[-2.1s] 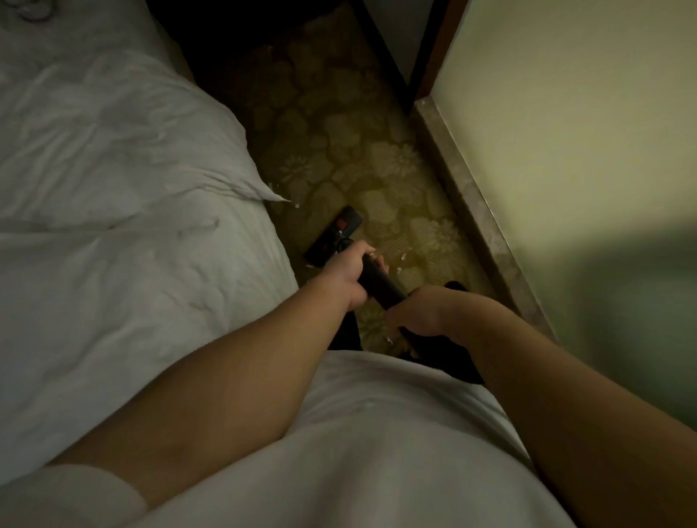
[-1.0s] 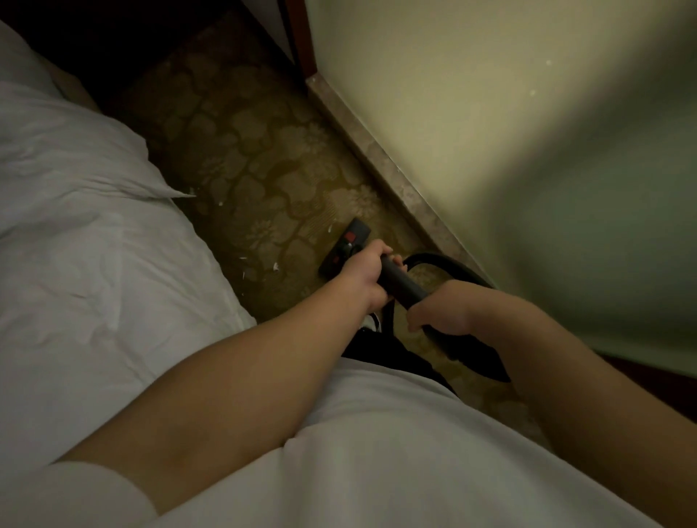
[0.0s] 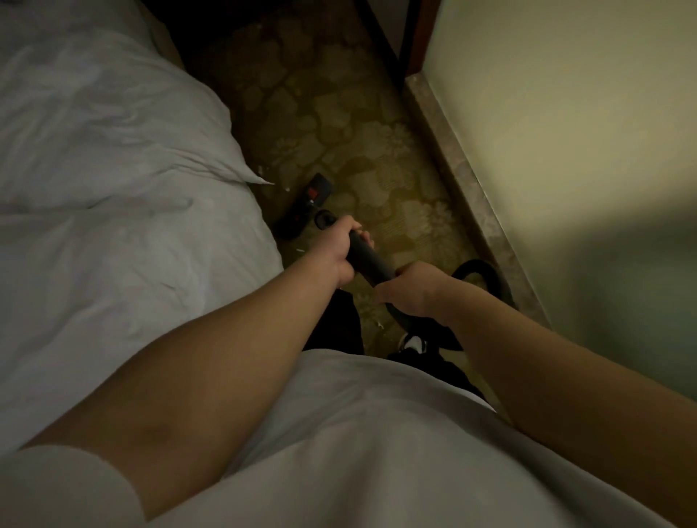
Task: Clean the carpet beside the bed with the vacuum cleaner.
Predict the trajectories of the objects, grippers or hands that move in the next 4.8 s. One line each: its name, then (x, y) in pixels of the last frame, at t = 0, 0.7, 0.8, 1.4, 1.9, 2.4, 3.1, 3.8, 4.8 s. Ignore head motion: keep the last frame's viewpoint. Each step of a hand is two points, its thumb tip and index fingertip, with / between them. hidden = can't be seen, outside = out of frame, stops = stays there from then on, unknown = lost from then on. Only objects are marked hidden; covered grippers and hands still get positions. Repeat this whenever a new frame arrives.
black vacuum wand with floor nozzle: (364, 258) (259, 180) (254, 178) (379, 279) (458, 390) (384, 449) outside outside (443, 493)
left hand: (362, 231)/(360, 232) (263, 160)/(260, 162) (260, 157)/(258, 159) (375, 253)/(373, 255) (450, 357)/(451, 361) (378, 414)/(377, 423) (468, 509)/(468, 515) outside (435, 455)/(432, 450)
right hand: (371, 297)/(389, 299) (262, 215)/(275, 221) (258, 210)/(271, 216) (398, 320)/(412, 321) (504, 449)/(504, 438) (412, 505)/(422, 497) outside outside outside

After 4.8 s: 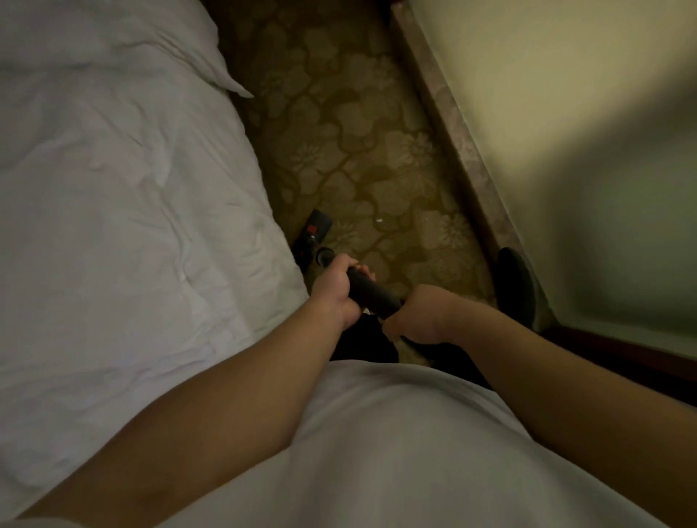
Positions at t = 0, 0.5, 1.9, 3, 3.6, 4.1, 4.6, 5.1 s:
black vacuum wand with floor nozzle: (366, 291) (358, 285) (637, 341) (435, 207) (441, 108) (486, 15) outside outside
left hand: (364, 264)/(363, 265) (356, 263)/(355, 262) (635, 309)/(635, 313) (443, 187)/(439, 191) (451, 89)/(447, 91) (495, 7)/(494, 5) outside outside
right hand: (387, 332)/(405, 324) (379, 328)/(395, 318) (666, 409)/(669, 407) (430, 242)/(451, 254) (443, 143)/(457, 154) (491, 33)/(502, 53) outside outside

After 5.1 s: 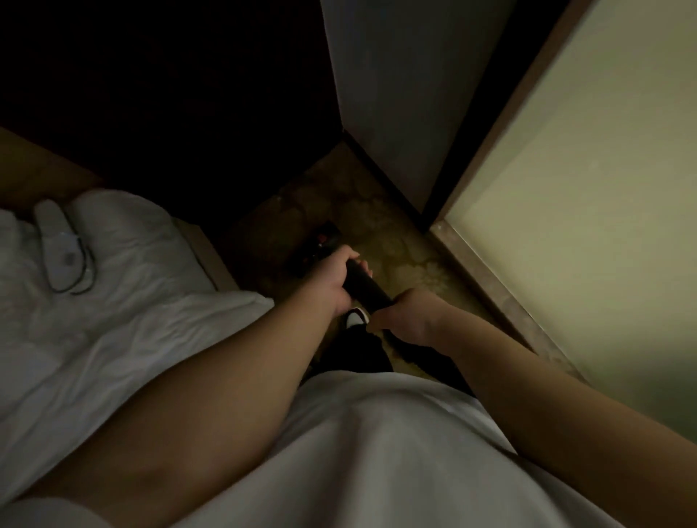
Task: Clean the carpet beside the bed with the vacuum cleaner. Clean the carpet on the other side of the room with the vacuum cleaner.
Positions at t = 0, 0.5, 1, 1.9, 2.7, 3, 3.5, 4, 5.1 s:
black vacuum wand with floor nozzle: (362, 286) (272, 210) (244, 236) (272, 249) (451, 436) outside outside outside outside
left hand: (362, 258)/(361, 262) (276, 182)/(274, 187) (252, 213)/(248, 217) (287, 231)/(278, 230) (468, 410)/(461, 409) (528, 511)/(521, 507) outside outside outside
right hand: (374, 325)/(384, 336) (265, 241)/(281, 247) (238, 260)/(251, 265) (259, 287)/(264, 294) (444, 496)/(449, 507) outside outside outside outside

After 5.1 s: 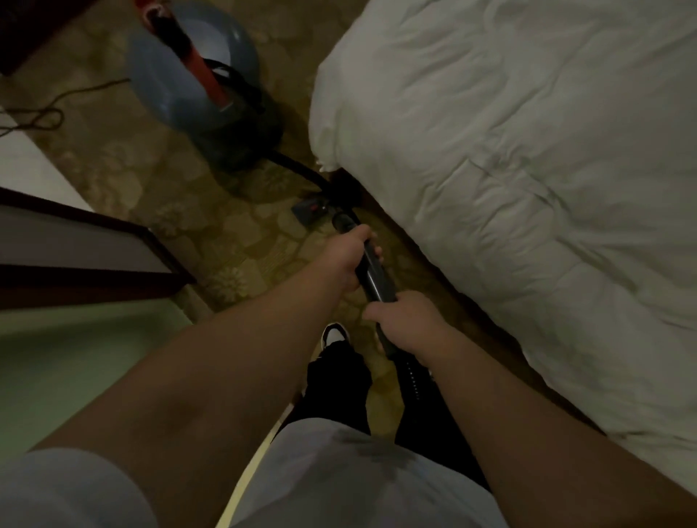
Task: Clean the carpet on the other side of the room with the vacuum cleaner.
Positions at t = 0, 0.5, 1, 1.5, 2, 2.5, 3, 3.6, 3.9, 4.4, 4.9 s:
black vacuum wand with floor nozzle: (372, 272) (456, 313) (508, 343) (352, 282) (170, 172) (56, 31) outside outside outside outside outside
left hand: (375, 238)/(375, 242) (458, 282)/(457, 284) (496, 305)/(496, 306) (345, 248)/(345, 253) (162, 147)/(164, 149) (47, 19)/(61, 32) outside outside outside outside outside
right hand: (364, 317)/(370, 326) (456, 359)/(459, 364) (536, 394)/(532, 382) (368, 331)/(386, 324) (180, 204)/(208, 197) (57, 26)/(82, 25) outside outside outside outside outside

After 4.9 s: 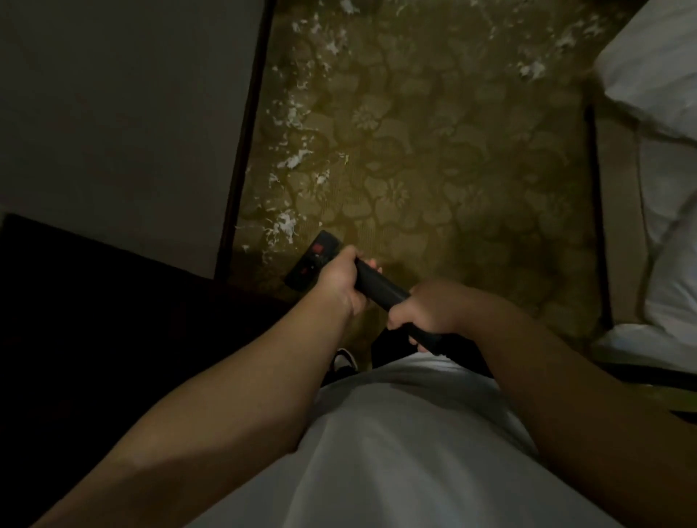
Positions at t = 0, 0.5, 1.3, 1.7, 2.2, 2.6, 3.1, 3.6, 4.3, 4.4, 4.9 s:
black vacuum wand with floor nozzle: (374, 284) (361, 182) (302, 115) (272, 108) (355, 56) (417, 5) outside outside outside outside outside
left hand: (366, 255)/(371, 260) (349, 168)/(353, 168) (288, 110)/(291, 109) (256, 103)/(257, 101) (338, 56)/(338, 61) (405, 4)/(407, 5) outside outside outside outside outside
right hand: (388, 326)/(405, 327) (377, 201)/(391, 206) (324, 118)/(335, 118) (289, 111)/(301, 113) (377, 49)/(384, 55) outside/(452, 0) outside outside outside outside outside

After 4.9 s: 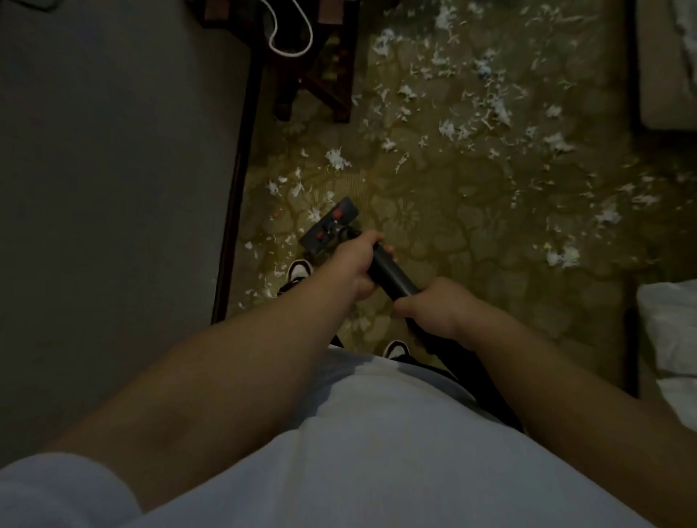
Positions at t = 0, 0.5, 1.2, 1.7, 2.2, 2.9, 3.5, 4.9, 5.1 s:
black vacuum wand with floor nozzle: (387, 272) (316, 164) (329, 193) (372, 319) (307, 262) (237, 168) (353, 286) (215, 294) (219, 301)
left hand: (387, 239)/(388, 244) (322, 140)/(323, 144) (337, 166)/(337, 168) (370, 281)/(370, 286) (308, 231)/(308, 235) (245, 141)/(247, 146) (352, 253)/(354, 256) (219, 262)/(222, 266) (222, 269)/(226, 272)
right hand: (391, 312)/(406, 315) (304, 189)/(316, 198) (316, 223)/(326, 232) (372, 362)/(384, 365) (305, 299)/(319, 304) (222, 195)/(241, 200) (352, 327)/(367, 329) (206, 330)/(229, 330) (210, 341)/(232, 339)

